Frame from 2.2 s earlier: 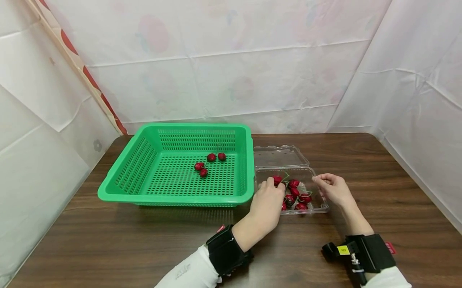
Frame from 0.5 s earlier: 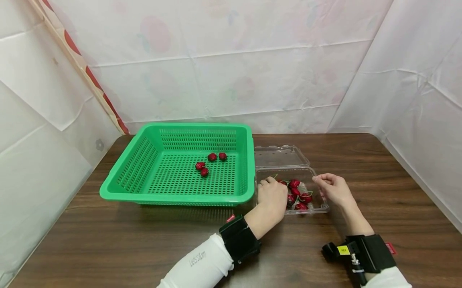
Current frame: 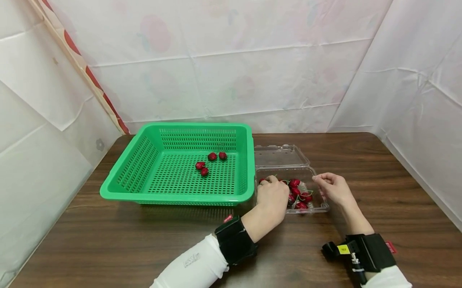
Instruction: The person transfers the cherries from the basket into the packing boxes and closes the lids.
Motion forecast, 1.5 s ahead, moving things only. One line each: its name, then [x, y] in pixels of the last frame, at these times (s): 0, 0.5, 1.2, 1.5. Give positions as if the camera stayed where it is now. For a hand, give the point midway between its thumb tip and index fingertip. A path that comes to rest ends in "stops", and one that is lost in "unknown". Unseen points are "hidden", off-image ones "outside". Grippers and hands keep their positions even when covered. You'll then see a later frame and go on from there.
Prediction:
left hand: [274, 191] [273, 196] [263, 171] [254, 166]

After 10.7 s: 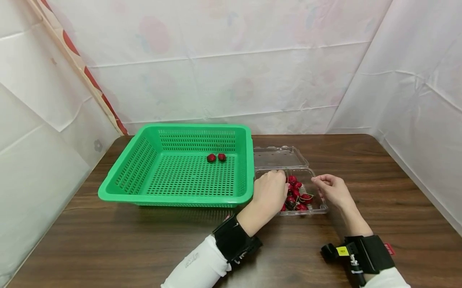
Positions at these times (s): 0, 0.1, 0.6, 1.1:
left hand: [280, 185] [280, 184] [273, 171] [258, 154]

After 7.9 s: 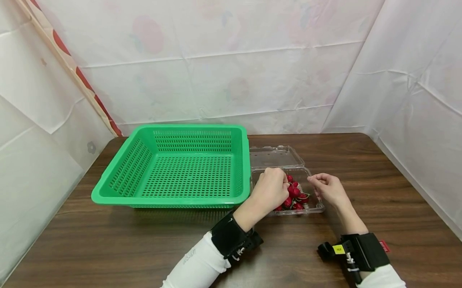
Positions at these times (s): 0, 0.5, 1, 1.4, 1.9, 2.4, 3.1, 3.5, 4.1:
clear plastic clamshell box: [286, 184] [286, 184] [286, 184] [286, 184] [290, 187] [294, 194] [299, 205] stops
pair of red cherries: [293, 190] [290, 195] [290, 199] [291, 202] hidden hidden hidden hidden hidden
left hand: [281, 189] [276, 192] [278, 194] [283, 194] [283, 204] [263, 218] [264, 226] stops

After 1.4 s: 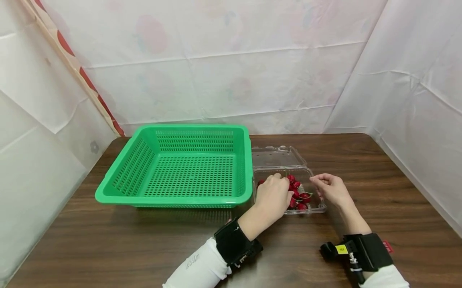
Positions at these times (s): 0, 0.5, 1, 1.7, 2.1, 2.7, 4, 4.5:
clear plastic clamshell box: [288, 184] [292, 187] [296, 194] [301, 205] [302, 207] [302, 207] [301, 206] [301, 201]
left hand: [284, 194] [285, 204] [265, 218] [266, 226] stops
right hand: [307, 180] [314, 184] [319, 190] [324, 203] [327, 202] [323, 178] [311, 167] [319, 158]

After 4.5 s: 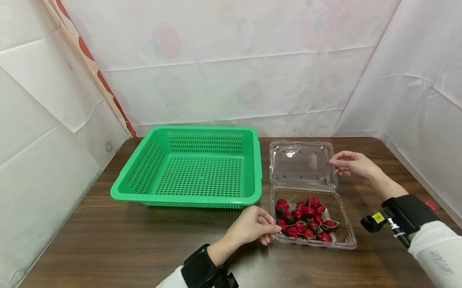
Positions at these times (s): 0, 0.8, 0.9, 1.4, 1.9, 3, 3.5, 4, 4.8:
clear plastic clamshell box: [309, 204] [311, 206] [311, 206] [313, 209] [314, 214] [313, 216] stops
left hand: [273, 231] [274, 231] [274, 231] [269, 226] [282, 201] [287, 233] [285, 237] stops
right hand: [328, 161] [343, 177] [345, 179] [350, 192] [353, 199] [356, 219] [355, 233] [353, 238] [350, 238]

